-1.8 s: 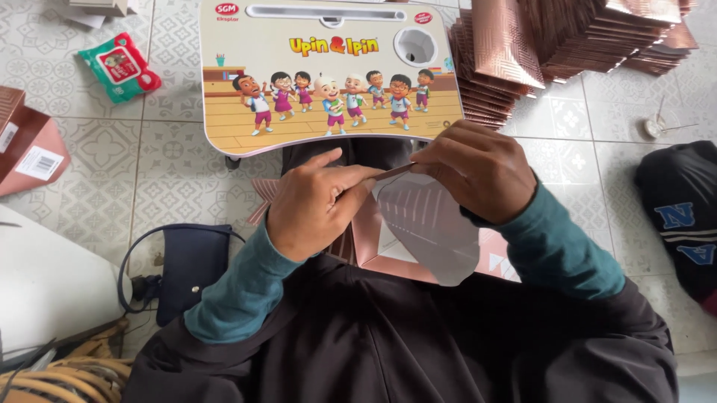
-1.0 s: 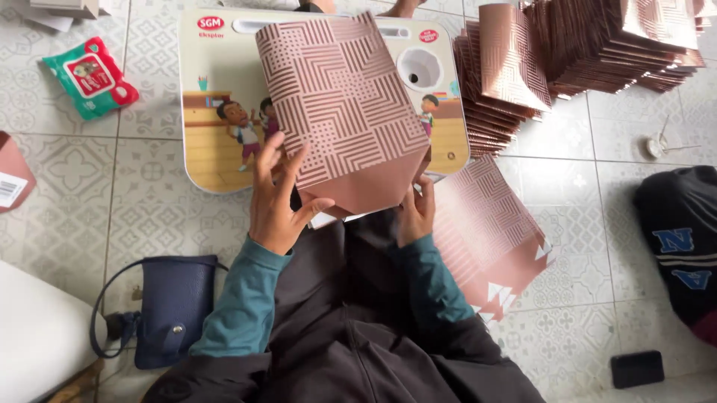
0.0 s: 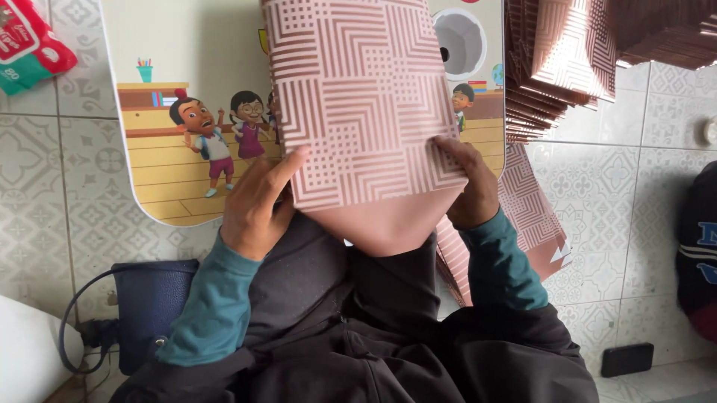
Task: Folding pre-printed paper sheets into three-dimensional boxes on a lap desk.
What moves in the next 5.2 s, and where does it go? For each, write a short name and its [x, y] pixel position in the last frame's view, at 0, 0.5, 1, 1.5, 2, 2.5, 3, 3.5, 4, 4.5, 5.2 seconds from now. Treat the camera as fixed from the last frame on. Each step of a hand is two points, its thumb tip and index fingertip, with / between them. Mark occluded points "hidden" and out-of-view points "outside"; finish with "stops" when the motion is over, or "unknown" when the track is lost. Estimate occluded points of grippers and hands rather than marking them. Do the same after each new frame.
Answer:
rose-gold patterned paper bag: [367, 112] [363, 113] [359, 111] [354, 112] [354, 111] [353, 117] [356, 117] [358, 117] [359, 111] [361, 119] [355, 122]
left hand: [293, 178]/[309, 145] [299, 164]/[305, 173] [300, 167]/[310, 177] [303, 179]/[301, 176] [304, 146]/[285, 144] [304, 137]/[287, 141] [346, 204]/[322, 155] [352, 203]/[328, 151] [352, 213]/[334, 170] [350, 212]/[340, 169] [339, 197]/[337, 175]
right hand: [430, 165]/[439, 134] [422, 167]/[420, 153] [428, 160]/[426, 148] [425, 184]/[419, 150] [419, 150]/[434, 117] [413, 153]/[424, 144] [411, 181]/[409, 150] [397, 194]/[405, 148] [417, 195]/[417, 170] [391, 205]/[398, 166] [354, 208]/[346, 180]

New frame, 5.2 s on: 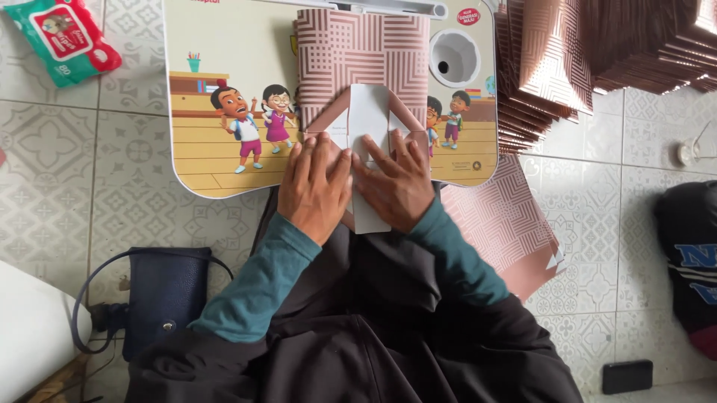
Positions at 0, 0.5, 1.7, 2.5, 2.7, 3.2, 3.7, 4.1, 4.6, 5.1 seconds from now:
rose-gold patterned paper bag: [364, 101] [370, 93] [362, 94] [363, 96] [365, 96] [364, 93] [362, 94] [363, 96] [364, 88] [348, 88]
left hand: [349, 168]/[348, 147] [333, 134]/[329, 84] [341, 169]/[335, 139] [327, 179]/[354, 156] [333, 184]/[354, 150] [340, 179]/[339, 172] [345, 151]/[350, 140] [341, 149]/[353, 148] [343, 155]/[351, 147] [340, 162]/[354, 152]
right hand: [362, 178]/[355, 153] [411, 124]/[415, 85] [342, 151]/[338, 123] [394, 218]/[399, 154] [397, 186]/[401, 158] [401, 189]/[405, 171] [396, 152]/[402, 147] [322, 195]/[314, 176] [336, 190]/[324, 181] [364, 188]/[350, 177]

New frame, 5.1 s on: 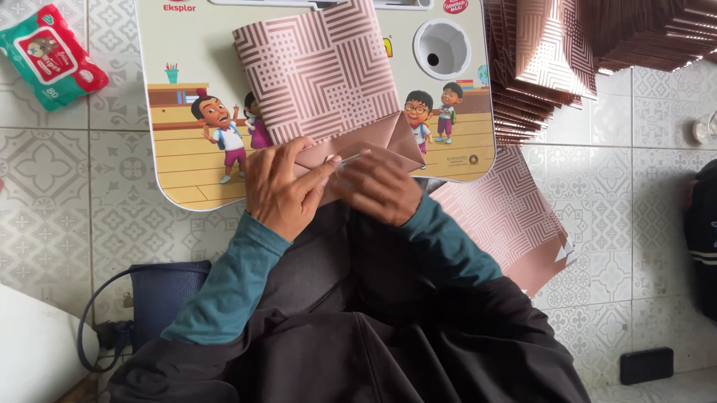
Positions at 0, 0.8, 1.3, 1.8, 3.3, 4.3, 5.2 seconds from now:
rose-gold patterned paper bag: [327, 95] [317, 99] [325, 87] [327, 90] [334, 77] [339, 119] [385, 188]
left hand: [325, 170]/[339, 158] [334, 159]/[343, 141] [340, 148]/[344, 135] [335, 146]/[347, 130] [356, 134]/[375, 106] [366, 177]/[378, 137] [339, 198]/[342, 190]
right hand: [349, 194]/[335, 184] [392, 152]/[377, 134] [329, 194]/[320, 177] [417, 153]/[417, 131] [410, 160]/[408, 135] [397, 196]/[385, 185] [369, 272]/[355, 252]

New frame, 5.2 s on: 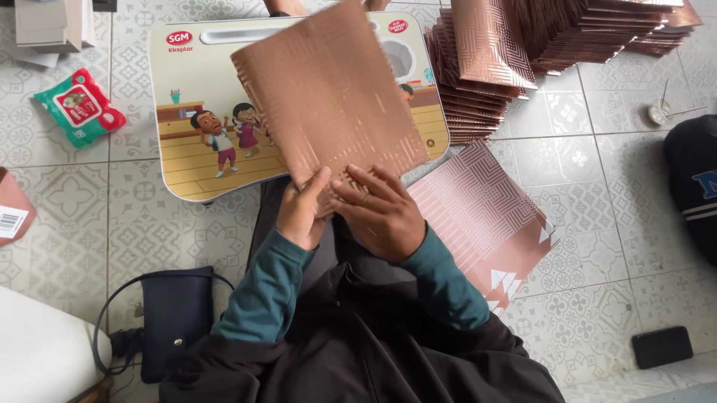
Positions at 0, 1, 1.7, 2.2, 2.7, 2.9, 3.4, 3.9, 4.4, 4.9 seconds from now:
rose-gold patterned paper bag: [330, 101] outside [475, 30] [468, 37] [485, 27] [506, 32] [481, 49] stops
rose-gold patterned paper bag: [479, 222] [479, 222] [479, 222] [479, 222] [479, 222] [479, 222] [479, 222] [485, 200] [483, 203] [481, 207]
left hand: [323, 174]/[327, 172] [474, 43]/[472, 14] [440, 98]/[427, 75] [436, 114]/[423, 89] [456, 87]/[447, 60] [479, 97]/[472, 61] [441, 191]/[433, 153] [423, 193]/[423, 167] [420, 195]/[422, 174] [411, 194]/[414, 179]
right hand: [348, 210]/[334, 195] [576, 41]/[585, 29] [483, 79]/[491, 74] [476, 91]/[491, 78] [491, 81]/[505, 75] [509, 82]/[527, 71] [503, 224]/[536, 225] [494, 251]/[512, 254] [492, 257]/[509, 257] [493, 262]/[511, 254]

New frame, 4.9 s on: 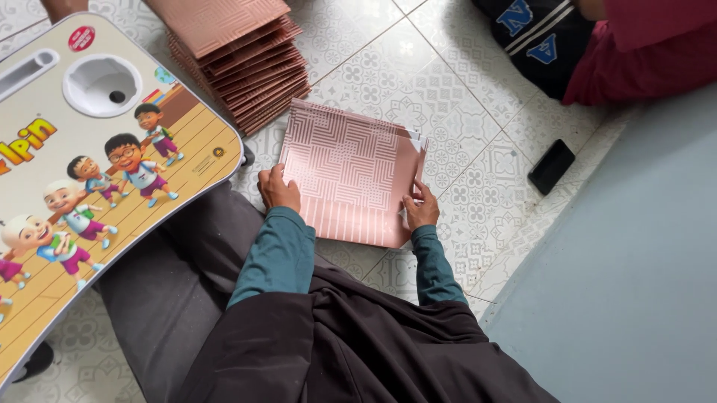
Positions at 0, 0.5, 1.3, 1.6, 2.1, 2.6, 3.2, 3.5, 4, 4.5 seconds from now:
rose-gold patterned paper bag: [350, 174] [347, 177] [393, 133] [392, 85] outside [62, 125] [63, 135] [64, 135] [70, 135] [81, 135]
left hand: [292, 184]/[285, 167] [283, 184]/[285, 170] [305, 160]/[298, 153] [254, 148]/[252, 133] outside outside [50, 210]/[15, 179] [56, 211]/[16, 180] [56, 208]/[24, 174] [30, 221]/[7, 191]
right hand: [404, 198]/[415, 180] [401, 196]/[408, 194] [479, 146]/[477, 138] [508, 104]/[508, 70] [96, 17]/outside [109, 97]/[122, 81] [78, 191]/[49, 187] [80, 197]/[50, 192] [69, 219]/[36, 206] [168, 146]/[174, 140]

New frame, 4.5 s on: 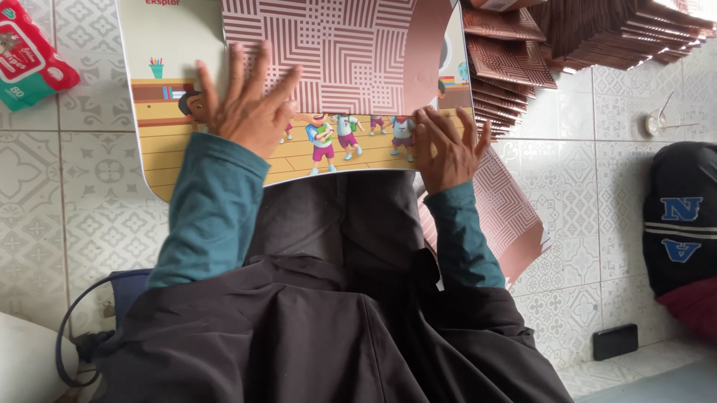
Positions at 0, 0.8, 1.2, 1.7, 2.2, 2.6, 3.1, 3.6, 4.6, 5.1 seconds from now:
rose-gold patterned paper bag: [334, 50] [327, 41] [327, 40] [337, 30] [338, 91] [341, 102] [345, 90] [347, 83] [333, 93] [327, 90]
left hand: [292, 99]/[296, 66] [244, 101]/[250, 69] [232, 92]/[245, 63] [246, 101]/[264, 71] [354, 127]/[357, 88] [359, 142]/[348, 106] [364, 141]/[351, 105] [363, 147]/[353, 109] [362, 143]/[352, 100] [314, 139]/[313, 109]
right hand: [417, 123]/[416, 119] [245, 121]/[249, 105] [375, 123]/[381, 101] [363, 119]/[357, 110] [365, 178]/[368, 176] [341, 132]/[334, 96] [315, 18]/outside [246, 6]/outside [425, 30]/[434, 2] [406, 7]/outside

